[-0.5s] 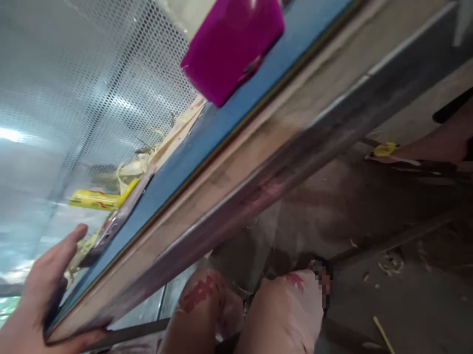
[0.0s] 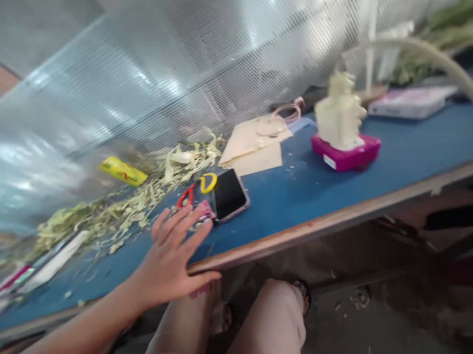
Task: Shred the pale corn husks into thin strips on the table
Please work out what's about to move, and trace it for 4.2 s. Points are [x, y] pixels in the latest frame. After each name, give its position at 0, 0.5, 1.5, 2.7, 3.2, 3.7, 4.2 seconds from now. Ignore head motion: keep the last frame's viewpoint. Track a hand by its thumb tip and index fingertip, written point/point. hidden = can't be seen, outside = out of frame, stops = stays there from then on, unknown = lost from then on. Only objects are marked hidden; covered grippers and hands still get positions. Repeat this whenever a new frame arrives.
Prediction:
pale corn husk with long leaves: [272, 316] [10, 208] [102, 201] [96, 204] [97, 207] [112, 207] [106, 201]
left hand: [211, 266]/[205, 223] [54, 265]/[73, 227] [106, 210]/[100, 206] [103, 208]/[92, 212] [101, 205]/[94, 210] [109, 207]/[110, 203] [108, 207]/[111, 209]

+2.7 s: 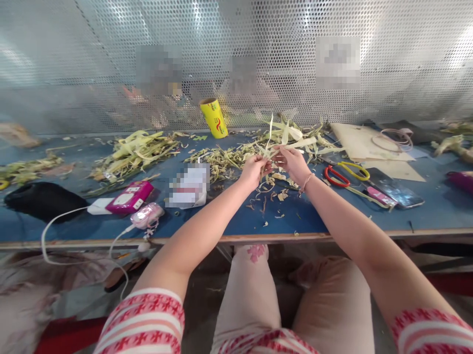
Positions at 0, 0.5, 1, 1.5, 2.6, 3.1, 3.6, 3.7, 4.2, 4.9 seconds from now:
pale corn husk with long leaves: [268, 153] [263, 156] [270, 160] [272, 154] [275, 155] [275, 154] [298, 183] [297, 182] hidden hidden
left hand: [266, 158]/[265, 159] [262, 154]/[261, 158] [268, 159]/[269, 156] [272, 159]/[275, 162] [270, 159]/[273, 165] [276, 157]/[273, 168] [293, 182]/[292, 184] [297, 189]/[295, 190] [293, 192]/[298, 188] [288, 190]/[294, 181]
right hand: [276, 146]/[273, 149] [273, 155]/[275, 152] [306, 134]/[304, 132] [277, 153]/[275, 149] unknown

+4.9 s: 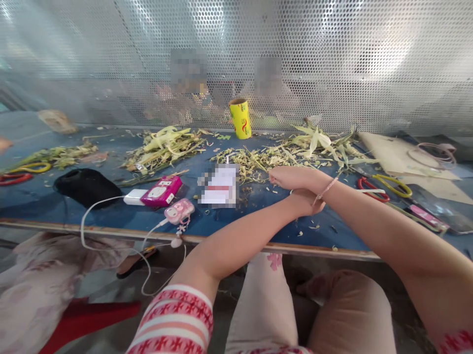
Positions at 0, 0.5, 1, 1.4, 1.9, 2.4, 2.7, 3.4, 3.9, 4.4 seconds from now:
pale corn husk with long leaves: hidden [318, 172] [301, 159] [297, 160] [299, 161] [303, 163] [303, 160] [308, 158] [318, 158] [308, 167]
left hand: [323, 199]/[328, 190] [312, 174]/[311, 182] [294, 158]/[300, 164] [294, 158]/[299, 162] [296, 161]/[302, 163] [302, 168]/[306, 166] [300, 157]/[307, 162] [304, 157]/[310, 165] [319, 160]/[322, 168] [305, 159]/[307, 168]
right hand: [280, 182]/[280, 185] [305, 152]/[307, 150] [313, 161]/[322, 160] [307, 169]/[313, 166] [303, 172]/[304, 165] [307, 170]/[310, 176] [306, 168]/[308, 174] [304, 163]/[306, 170] [309, 163]/[311, 167] [304, 173]/[312, 181]

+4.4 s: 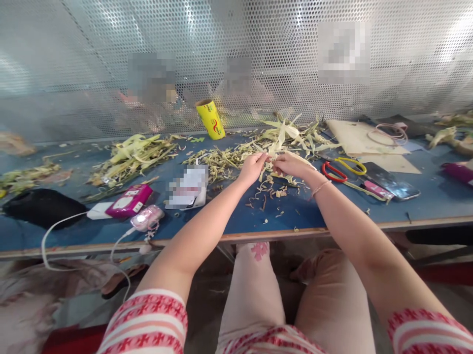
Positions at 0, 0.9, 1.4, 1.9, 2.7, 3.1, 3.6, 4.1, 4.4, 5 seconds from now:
left hand: [267, 152]/[271, 160] [276, 162]/[279, 167] [271, 152]/[268, 160] [267, 147]/[268, 159] [270, 154]/[269, 160] [269, 157]/[268, 165] [265, 157]/[266, 160] [268, 152]/[269, 155] stops
right hand: [268, 165]/[275, 172] [271, 153]/[270, 156] [273, 150]/[273, 152] [273, 151]/[272, 152] [273, 155]/[269, 156] [271, 156]/[270, 159] [269, 159]/[271, 161] [272, 157]/[274, 159] [268, 157]/[270, 160] [268, 153]/[266, 156]

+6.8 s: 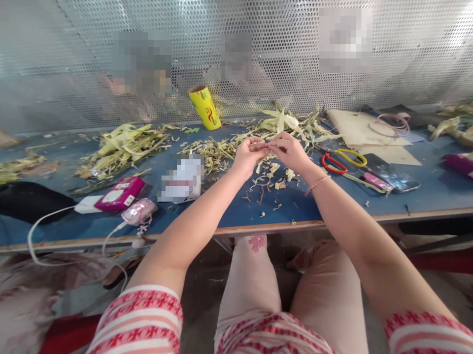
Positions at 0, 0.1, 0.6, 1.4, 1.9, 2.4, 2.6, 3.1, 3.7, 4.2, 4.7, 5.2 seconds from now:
pale corn husk with long leaves: [268, 145] [268, 145] [271, 143] [266, 147] [267, 146] [269, 146] [268, 146] [268, 146] [272, 147] [279, 153] [295, 148] [294, 149]
left hand: [270, 150]/[260, 141] [269, 150]/[259, 140] [271, 149]/[260, 138] [273, 153]/[267, 138] [270, 152]/[265, 139] [270, 151]/[263, 139] [270, 150]/[263, 139] [266, 149]/[261, 140] [272, 148]/[272, 144] [254, 140]/[255, 148] [242, 141]/[239, 140] [240, 144]/[238, 134]
right hand: [269, 146]/[263, 148] [269, 147]/[262, 148] [273, 142]/[270, 141] [265, 145]/[269, 148] [267, 146]/[271, 151] [268, 144]/[273, 148] [266, 146]/[274, 144] [268, 146]/[272, 143] [269, 141]/[279, 140] [272, 140]/[280, 138] [293, 121]/[298, 122] [291, 126]/[299, 127]

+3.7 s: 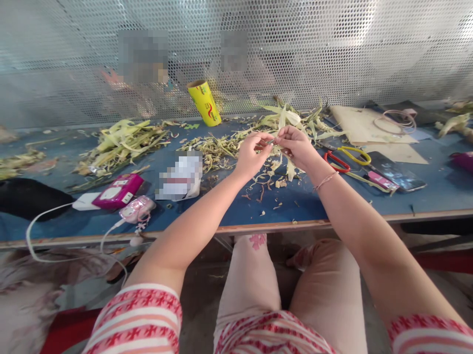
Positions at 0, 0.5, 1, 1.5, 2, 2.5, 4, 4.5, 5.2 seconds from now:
pale corn husk with long leaves: [273, 144] [281, 150] [297, 145] [296, 146] [294, 146] [286, 150] [277, 159] [269, 154] [275, 154]
left hand: [273, 145]/[273, 140] [255, 136]/[255, 145] [242, 138]/[239, 136] [240, 141]/[239, 130] [242, 133]/[246, 123] [245, 138]/[244, 131] [232, 146]/[239, 138] [265, 148]/[265, 146] [273, 154]/[272, 151]
right hand: [270, 137]/[280, 137] [273, 137]/[282, 135] [296, 117]/[301, 117] [293, 122]/[302, 123] [288, 125]/[296, 124] [279, 132]/[286, 130] [268, 148]/[271, 146] [266, 148]/[269, 147] [271, 145]/[276, 141]

